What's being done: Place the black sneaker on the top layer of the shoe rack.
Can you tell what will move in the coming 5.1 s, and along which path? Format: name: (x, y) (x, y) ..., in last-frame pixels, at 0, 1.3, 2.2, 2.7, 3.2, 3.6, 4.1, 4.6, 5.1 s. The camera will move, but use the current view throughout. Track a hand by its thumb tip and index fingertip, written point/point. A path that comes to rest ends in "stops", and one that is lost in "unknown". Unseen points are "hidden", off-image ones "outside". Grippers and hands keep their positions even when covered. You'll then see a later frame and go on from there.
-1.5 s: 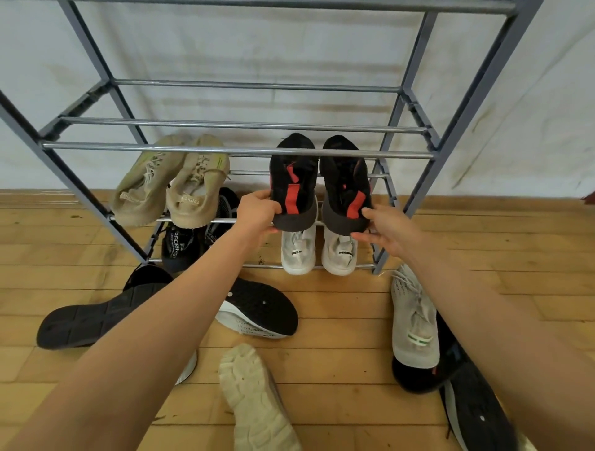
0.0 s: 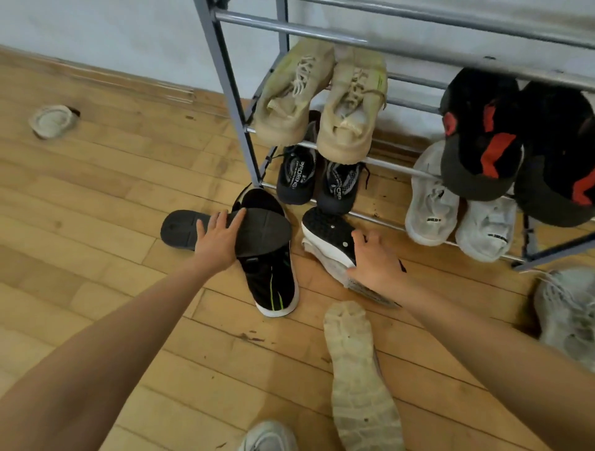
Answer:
black sneaker with orange marks: (226, 232) (432, 317) outside outside outside (558, 390) (404, 345) (381, 342) (380, 352)
black sneaker with orange marks: outside outside outside outside outside outside outside (524, 428) (504, 424)
white sneaker with black sole: (349, 256) (469, 325) (454, 339) stops
left hand: (236, 252)/(241, 206) (371, 276)/(382, 273) (530, 344)/(542, 340) (527, 342)/(528, 331) (511, 331)/(521, 325) (443, 301)/(453, 302) (347, 289)/(356, 289) (340, 332)/(335, 292) (340, 367)/(331, 332)
right hand: (346, 269)/(354, 233) (466, 316)/(453, 296) outside outside outside outside (463, 325)/(438, 331) (425, 345)/(447, 320) (434, 379)/(443, 349)

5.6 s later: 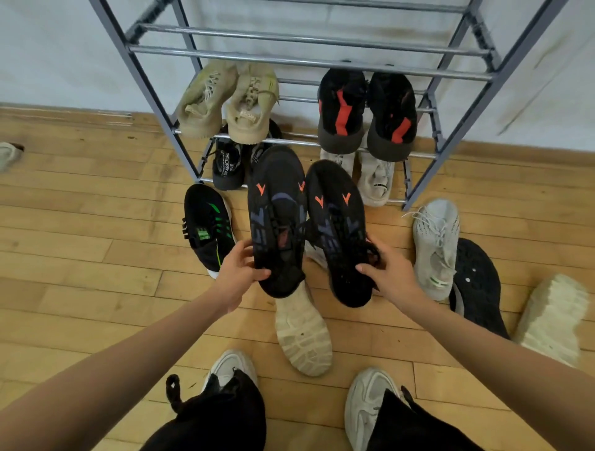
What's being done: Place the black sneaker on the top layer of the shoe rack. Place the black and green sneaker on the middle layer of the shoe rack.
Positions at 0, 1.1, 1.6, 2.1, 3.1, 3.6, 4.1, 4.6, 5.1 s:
black sneaker with orange marks: (277, 220) (235, 72) (214, 61) (217, 60) (217, 43) (209, 44) stops
black sneaker with orange marks: (338, 232) (292, 29) (244, 10) (249, 17) outside (241, 39) stops
black and green sneaker: (209, 229) (209, 229) (209, 229) (209, 229) (209, 229) (209, 229) (212, 228) (242, 215) (316, 240)
white sneaker with black sole: (318, 253) (318, 253) (318, 253) (318, 253) (318, 253) (318, 253) (318, 253) (318, 253) (357, 258)
left hand: (269, 277)/(261, 243) (191, 68)/(196, 48) (154, 19)/(161, 18) (151, 15)/(160, 19) (152, 48)/(148, 35) (229, 225)/(229, 226) (219, 249)/(214, 247) (243, 257)/(236, 240) (301, 271)/(303, 260)
right hand: (358, 268)/(363, 232) (299, 37)/(311, 13) (246, 5)/(250, 2) (255, 14)/(257, 14) (242, 15)/(254, 32) (253, 207)/(256, 199) (236, 240)/(248, 222) (260, 240)/(261, 233) (361, 287)/(374, 244)

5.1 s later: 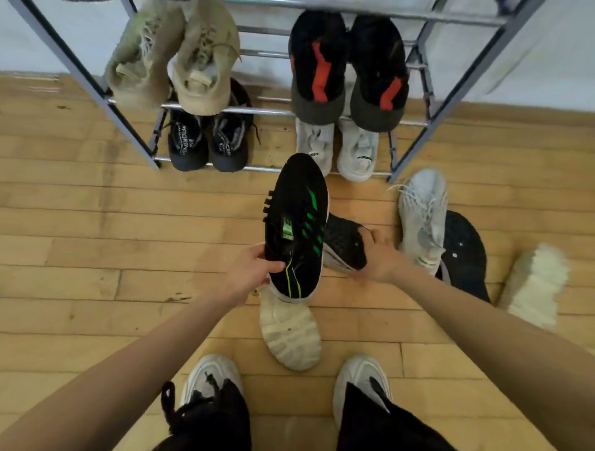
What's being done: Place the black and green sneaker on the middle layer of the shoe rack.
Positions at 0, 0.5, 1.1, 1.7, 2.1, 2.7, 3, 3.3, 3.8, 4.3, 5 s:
black and green sneaker: (297, 228) (345, 236) (374, 244) (384, 244) (380, 244) (376, 243) (374, 244) (377, 242) (400, 253) (430, 143) outside
black and green sneaker: (462, 256) (462, 256) (464, 273) (485, 243) (394, 237) (311, 239) (312, 242) (310, 241) (320, 220) (336, 111) outside
left hand: (283, 266)/(285, 252) (327, 269)/(330, 256) (365, 268)/(358, 256) (382, 260)/(377, 240) (373, 262)/(384, 246) (303, 276)/(300, 241) (311, 296)/(293, 258) (297, 297)/(293, 264) (286, 289)/(294, 246) (302, 212)/(302, 161) (325, 31)/(340, 6)
right hand: (349, 275)/(361, 226) (413, 248)/(409, 236) (442, 301)/(481, 269) (492, 272)/(473, 246) (411, 264)/(386, 242) (374, 286)/(393, 267) (373, 294)/(369, 288) (383, 298)/(377, 282) (420, 328)/(421, 298) (437, 243)/(446, 208) outside

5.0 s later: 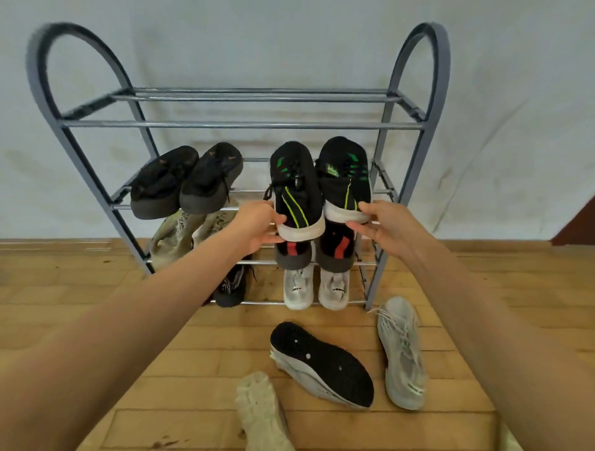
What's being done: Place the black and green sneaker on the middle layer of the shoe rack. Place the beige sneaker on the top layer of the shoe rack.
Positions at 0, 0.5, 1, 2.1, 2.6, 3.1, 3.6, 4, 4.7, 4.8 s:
black and green sneaker: (344, 179) (344, 180) (344, 180) hidden (348, 203) stops
beige sneaker with grey panels: (263, 414) (263, 414) (263, 414) (264, 428) (205, 324) (202, 381) (234, 363) (338, 348) (420, 362) (420, 361)
left hand: (281, 224)/(289, 212) (280, 198)/(281, 192) (279, 197)/(286, 194) (257, 391)/(255, 386) (216, 346)/(212, 317) (202, 417)/(205, 401) (252, 412)/(241, 391) (339, 402)/(328, 371) (408, 413)/(397, 384) (406, 413)/(396, 384)
right hand: (354, 207)/(352, 204) (361, 202)/(356, 191) (361, 197)/(358, 193) (263, 400)/(261, 390) (246, 332)/(229, 310) (232, 413)/(228, 402) (308, 367)/(301, 360) (396, 365)/(395, 351) (488, 443)/(549, 434) outside/(550, 438)

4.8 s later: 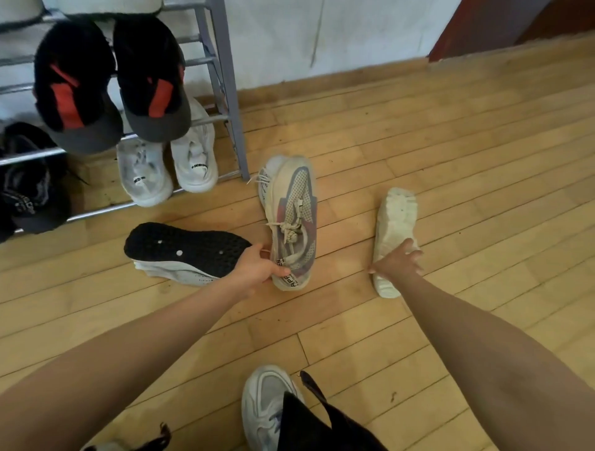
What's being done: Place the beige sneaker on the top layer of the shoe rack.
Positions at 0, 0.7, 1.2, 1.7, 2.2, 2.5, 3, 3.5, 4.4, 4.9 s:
beige sneaker with grey panels: (292, 223) (202, 228) (90, 286) (88, 291) (98, 294) (107, 295) (105, 295) (31, 257) hidden hidden
beige sneaker with grey panels: (394, 242) (297, 205) (204, 267) (179, 266) (179, 265) (182, 265) (181, 266) (135, 243) hidden hidden
left hand: (291, 273)/(281, 249) (216, 285)/(201, 261) (112, 344)/(97, 319) (99, 347)/(82, 325) (114, 333)/(108, 317) (133, 338)/(110, 319) (129, 337)/(111, 318) (45, 348)/(33, 302) unknown
right hand: (368, 272)/(411, 244) (316, 226)/(306, 215) (212, 247)/(203, 240) (140, 236)/(135, 237) (181, 288)/(212, 257) (187, 303)/(222, 272) (191, 308)/(216, 279) (159, 288)/(160, 237) unknown

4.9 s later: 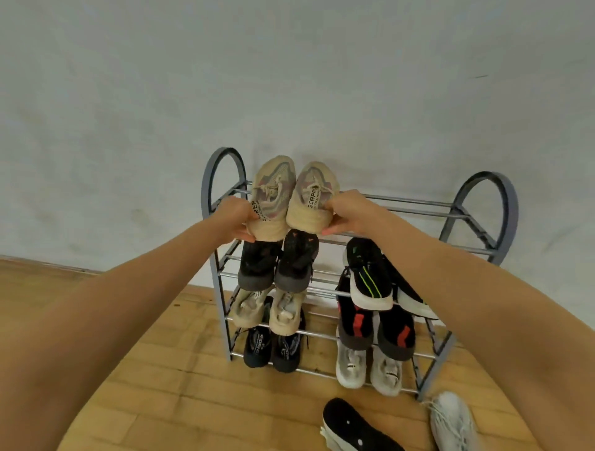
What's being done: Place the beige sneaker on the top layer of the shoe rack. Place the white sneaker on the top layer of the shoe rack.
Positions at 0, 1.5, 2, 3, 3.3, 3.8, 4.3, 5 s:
beige sneaker with grey panels: (271, 198) (246, 198) (246, 198) hidden hidden hidden hidden hidden
beige sneaker with grey panels: (312, 196) (289, 198) (289, 198) hidden hidden hidden hidden hidden
white sneaker with black sole: (358, 430) (358, 430) (358, 430) (368, 447) outside outside outside outside
white sneaker with black sole: (453, 423) (453, 423) (453, 423) (453, 423) (453, 423) (454, 448) outside (323, 430)
left hand: (254, 220)/(257, 216) (293, 275)/(285, 245) (344, 406)/(349, 381) (341, 445)/(345, 419) outside outside outside outside/(320, 448)
right hand: (321, 209)/(320, 208) (314, 242)/(318, 214) (405, 396)/(394, 368) outside/(382, 431) (393, 432)/(384, 413) outside outside outside

